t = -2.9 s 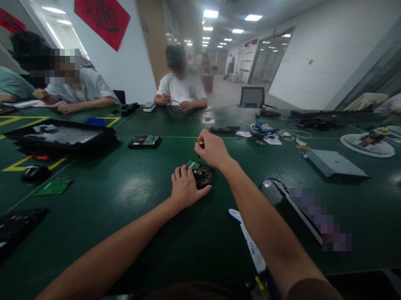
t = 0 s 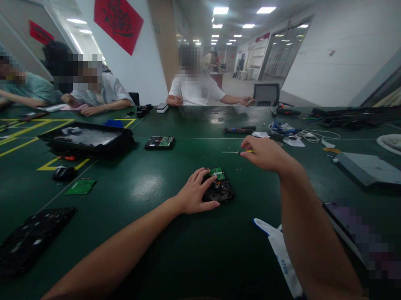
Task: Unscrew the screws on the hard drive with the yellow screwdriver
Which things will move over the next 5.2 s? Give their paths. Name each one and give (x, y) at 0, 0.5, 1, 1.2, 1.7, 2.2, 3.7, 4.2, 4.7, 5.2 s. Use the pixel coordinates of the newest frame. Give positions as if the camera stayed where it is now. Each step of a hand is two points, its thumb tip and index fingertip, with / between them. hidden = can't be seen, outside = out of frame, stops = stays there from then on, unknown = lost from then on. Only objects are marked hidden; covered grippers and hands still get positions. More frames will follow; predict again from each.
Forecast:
yellow and black screwdriver: (242, 152) (245, 161) (241, 162) (240, 161) (239, 161) (235, 159) (225, 163) (229, 159) (238, 147) (236, 151)
right hand: (243, 152)/(243, 147) (245, 169)/(244, 167) (239, 171)/(238, 169) (237, 171)/(237, 169) (236, 168)/(236, 168) (232, 163)/(232, 165) (223, 168)/(223, 169) (230, 165)/(226, 159) (236, 150)/(235, 146) (233, 152)/(233, 149)

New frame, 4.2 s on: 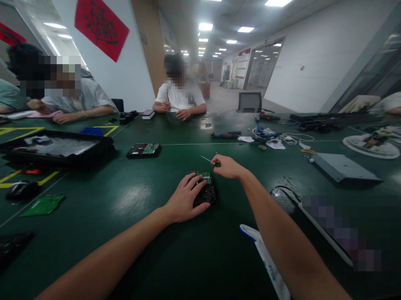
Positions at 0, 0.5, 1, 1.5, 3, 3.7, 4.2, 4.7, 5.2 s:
yellow and black screwdriver: (214, 163) (221, 150) (220, 154) (218, 156) (217, 155) (212, 156) stops
right hand: (216, 169)/(211, 164) (219, 154)/(218, 150) (216, 156)/(217, 153) (215, 158)/(215, 154) (214, 158)/(213, 149) (205, 149)/(205, 154) (211, 147)/(210, 152) (209, 146)/(209, 152) (209, 145)/(205, 150)

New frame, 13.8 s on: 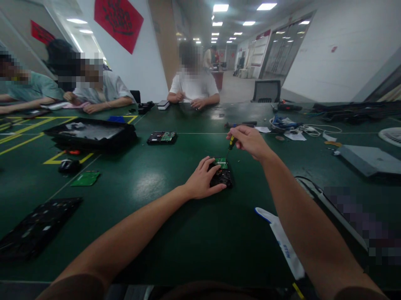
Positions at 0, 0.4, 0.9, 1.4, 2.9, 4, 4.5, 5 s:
left hand: (225, 187)/(222, 165) (220, 176)/(216, 161) (210, 168)/(209, 158) stops

